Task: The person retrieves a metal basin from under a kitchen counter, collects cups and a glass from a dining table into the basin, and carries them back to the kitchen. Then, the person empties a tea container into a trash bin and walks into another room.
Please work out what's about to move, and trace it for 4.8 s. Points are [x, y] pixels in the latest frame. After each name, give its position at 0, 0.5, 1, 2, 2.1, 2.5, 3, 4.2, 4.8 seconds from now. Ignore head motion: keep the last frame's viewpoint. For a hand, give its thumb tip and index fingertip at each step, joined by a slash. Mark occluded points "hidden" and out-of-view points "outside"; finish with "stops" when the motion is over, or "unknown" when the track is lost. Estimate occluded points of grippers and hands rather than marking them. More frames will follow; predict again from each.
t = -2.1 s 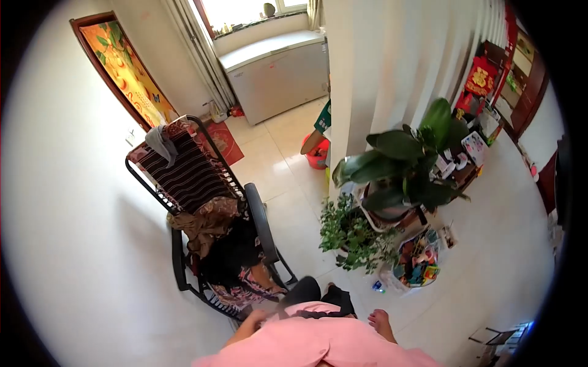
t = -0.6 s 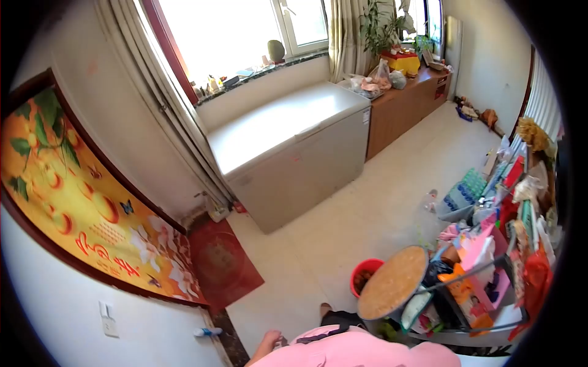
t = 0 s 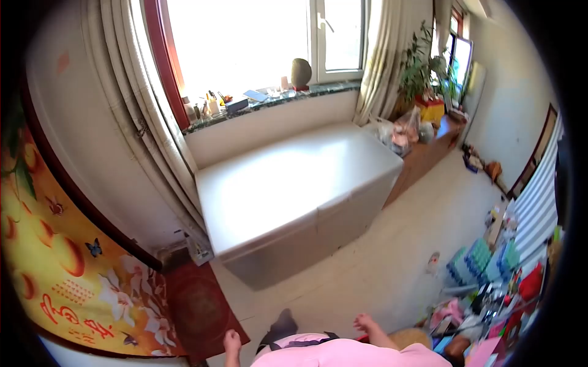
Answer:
left hand: [237, 334]/[235, 333] [273, 205]/[267, 197] [252, 226]/[243, 239] [249, 232]/[258, 239] [249, 233]/[257, 240] [249, 232]/[256, 238] [248, 237]/[256, 243] [247, 242]/[256, 252] [248, 241]/[257, 252]
right hand: [356, 318]/[355, 318] [376, 227]/[376, 226] [383, 141]/[387, 138] [381, 145]/[387, 144] stops

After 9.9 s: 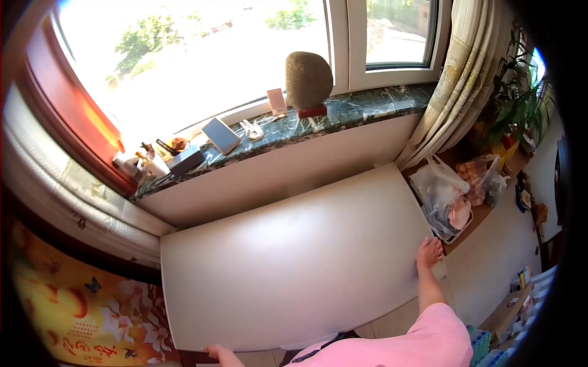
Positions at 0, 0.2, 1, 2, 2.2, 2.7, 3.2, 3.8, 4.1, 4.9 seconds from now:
left hand: [200, 343]/[210, 342] [208, 355]/[218, 353] outside unknown
right hand: [427, 239]/[437, 238] [429, 240]/[437, 238] [364, 261]/[363, 254] outside outside outside unknown

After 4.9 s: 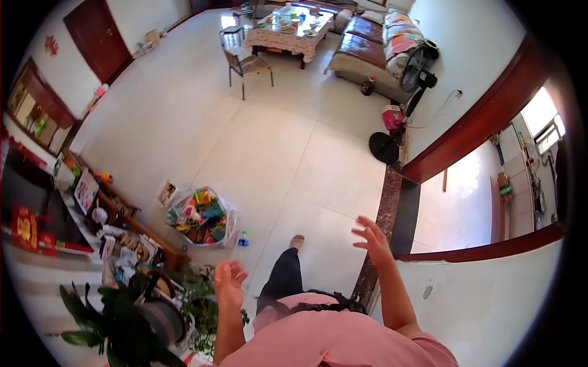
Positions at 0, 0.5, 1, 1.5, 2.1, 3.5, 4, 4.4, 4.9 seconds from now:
left hand: [230, 270]/[229, 264] [360, 128]/[348, 114] [399, 118]/[395, 119] [423, 112]/[419, 112] [417, 95]/[413, 97] [484, 149]/[478, 149] [495, 166]/[493, 166] [508, 172]/[506, 170] [539, 179]/[538, 181]
right hand: [367, 232]/[362, 227] [430, 191]/[422, 204] [452, 161]/[443, 161] [468, 157]/[462, 157] [460, 135]/[454, 138] [500, 201]/[495, 201] [502, 208]/[498, 204] [511, 215]/[509, 211] [515, 223]/[514, 222]

